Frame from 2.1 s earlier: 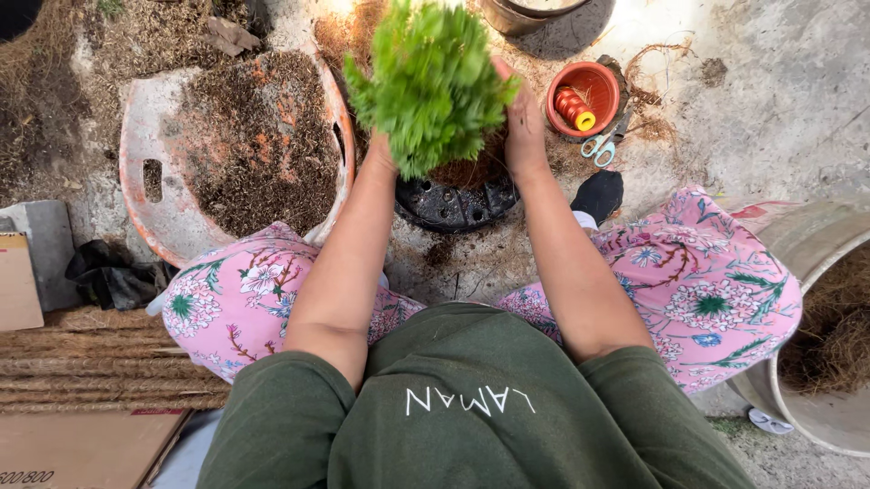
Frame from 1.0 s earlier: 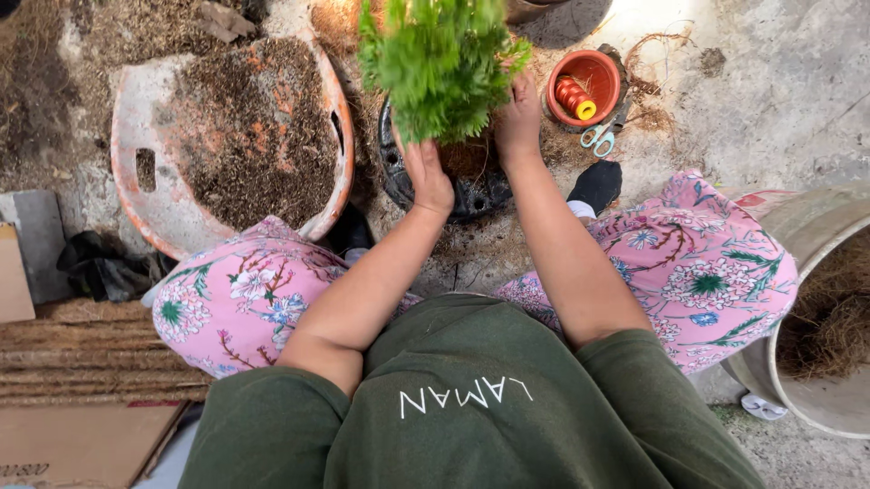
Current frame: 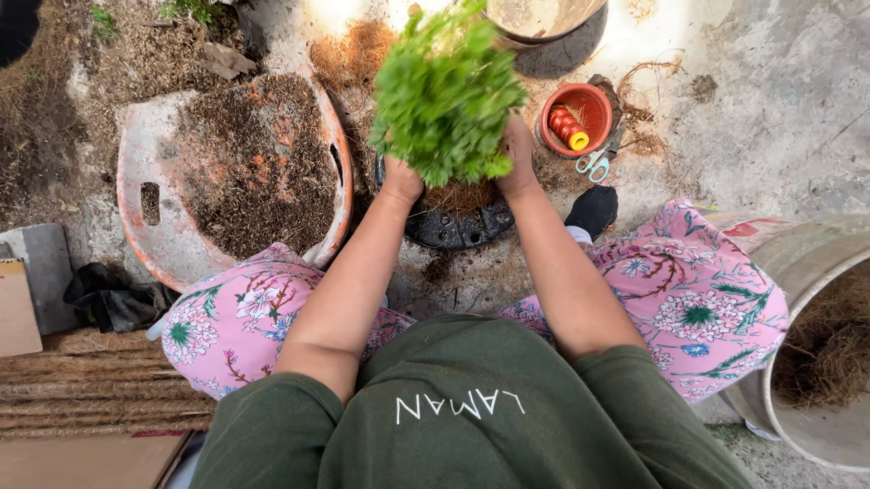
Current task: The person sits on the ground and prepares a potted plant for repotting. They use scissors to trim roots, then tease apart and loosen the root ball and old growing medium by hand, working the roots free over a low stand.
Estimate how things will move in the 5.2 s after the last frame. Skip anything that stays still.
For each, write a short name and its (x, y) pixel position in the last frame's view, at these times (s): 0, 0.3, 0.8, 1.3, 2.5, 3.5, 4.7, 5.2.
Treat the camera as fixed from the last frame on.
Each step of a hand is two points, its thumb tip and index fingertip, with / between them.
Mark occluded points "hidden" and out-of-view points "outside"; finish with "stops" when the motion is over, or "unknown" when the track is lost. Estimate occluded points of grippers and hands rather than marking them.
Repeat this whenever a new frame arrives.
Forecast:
leafy green plant with fibre-wrapped root ball: (453, 129) (457, 146) (457, 124) (479, 120) (503, 118) (478, 108) (495, 105) (509, 106)
left hand: (418, 125)/(430, 104) (411, 112)/(433, 93) (445, 114)/(446, 82) (425, 106)/(427, 74) (410, 155)/(396, 119) (418, 145)/(393, 106) (443, 111)/(450, 89) (451, 110)/(462, 77)
right hand: (491, 123)/(478, 110) (508, 109)/(479, 92) (481, 86)/(465, 78) (471, 84)/(467, 51) (548, 81)/(543, 55) (517, 100)/(509, 85) (453, 157)/(471, 110) (455, 150)/(490, 117)

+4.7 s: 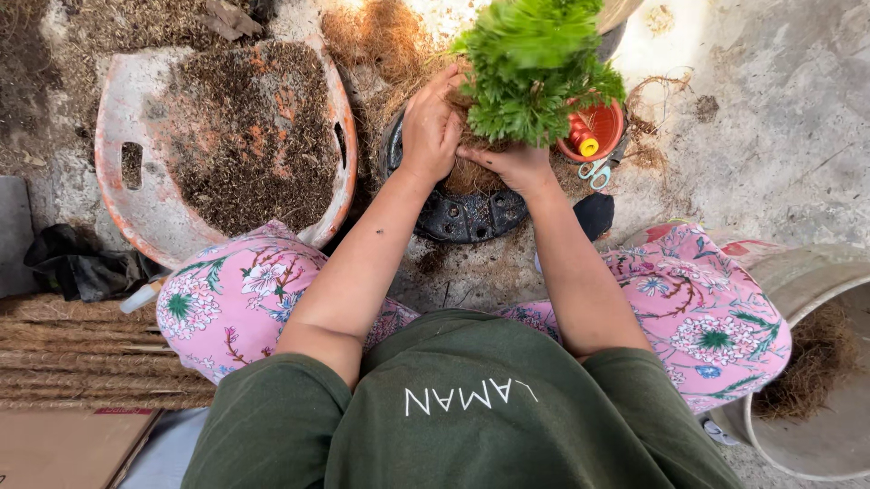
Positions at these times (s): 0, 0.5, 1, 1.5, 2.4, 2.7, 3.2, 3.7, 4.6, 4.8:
left hand: (458, 106)/(465, 84) (467, 107)/(480, 74) (425, 124)/(429, 79) (442, 112)/(447, 101) (441, 111)/(453, 86) (453, 111)/(462, 90) (455, 107)/(459, 98) (441, 136)/(425, 97) (450, 101)/(461, 83) (445, 104)/(458, 79)
right hand: (461, 154)/(484, 108) (464, 148)/(502, 117) (470, 185)/(491, 119) (458, 164)/(459, 136) (447, 161)/(489, 106) (471, 157)/(484, 116) (476, 153)/(476, 119) (459, 129)/(499, 97) (461, 166)/(479, 95) (460, 152)/(468, 104)

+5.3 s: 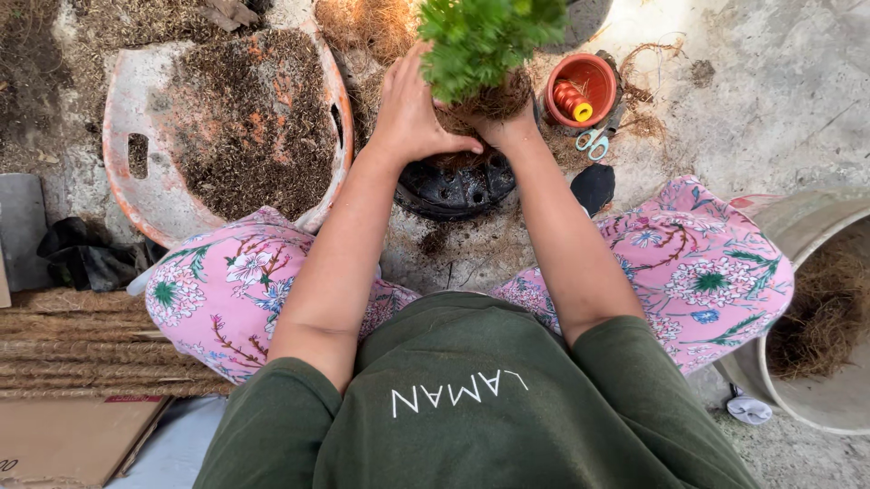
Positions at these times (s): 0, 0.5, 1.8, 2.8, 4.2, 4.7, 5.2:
leafy green plant with fibre-wrapped root ball: (483, 65) (474, 83) (443, 85) (446, 85) (429, 92) (393, 91) (396, 86)
left hand: (480, 149)/(443, 45) (475, 120)/(462, 67) (449, 121)/(452, 94) (458, 121)/(453, 85) (449, 96)/(447, 76) (447, 107)/(445, 62) (441, 99)/(437, 70)
right hand: (440, 109)/(455, 66) (460, 132)/(462, 108) (485, 86)/(480, 55) (471, 109)/(475, 49) (504, 69)/(484, 54) (433, 156)/(449, 60) (433, 139)/(461, 53)

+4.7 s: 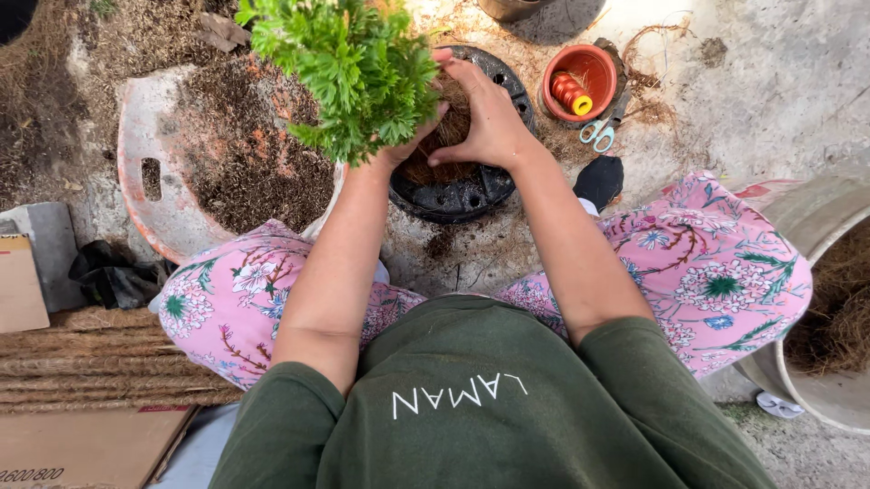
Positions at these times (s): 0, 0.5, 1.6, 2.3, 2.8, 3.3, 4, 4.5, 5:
leafy green plant with fibre-wrapped root ball: (387, 98) (391, 91) (400, 95) (408, 96) (408, 87) (399, 91) (389, 93) (385, 63) hidden
left hand: (443, 109)/(438, 64) (438, 101)/(433, 71) (446, 102)/(445, 73) (466, 139)/(447, 73) (443, 94)/(441, 69) (454, 104)/(445, 63) (438, 93)/(433, 67) (416, 52)/(418, 50) unknown
right hand: (433, 160)/(442, 62) (432, 142)/(453, 54) (470, 86)/(462, 52) (454, 93)/(464, 57) (484, 78)/(476, 53) (468, 86)/(456, 61) (484, 75)/(453, 54) (514, 71)/(498, 55) (453, 128)/(459, 119)

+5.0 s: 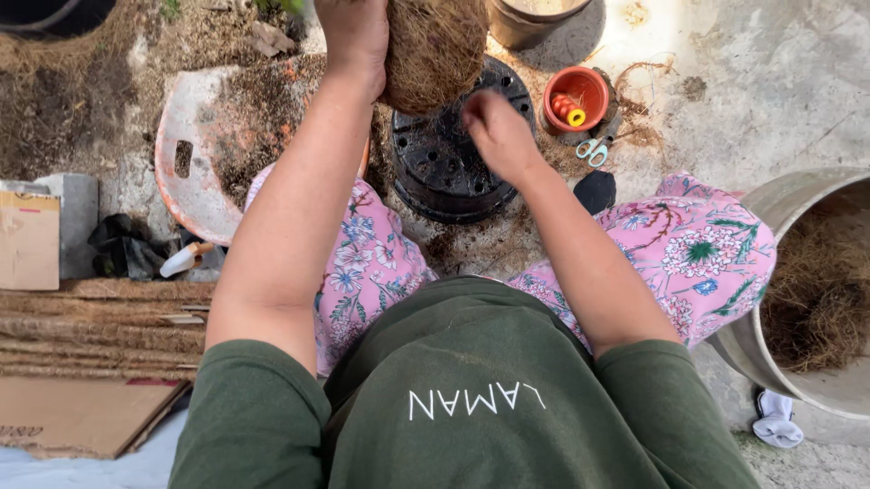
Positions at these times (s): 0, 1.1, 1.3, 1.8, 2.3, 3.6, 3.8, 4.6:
leafy green plant with fibre-wrapped root ball: hidden (410, 25) (411, 17) outside (429, 33) (437, 47) (426, 46) (385, 21)
right hand: (465, 120)/(470, 115) outside (564, 16)/(562, 27) (446, 153)/(446, 158) (519, 13)/(522, 15) (495, 44)/(498, 43) (504, 29)/(510, 28) (435, 157)/(434, 160)

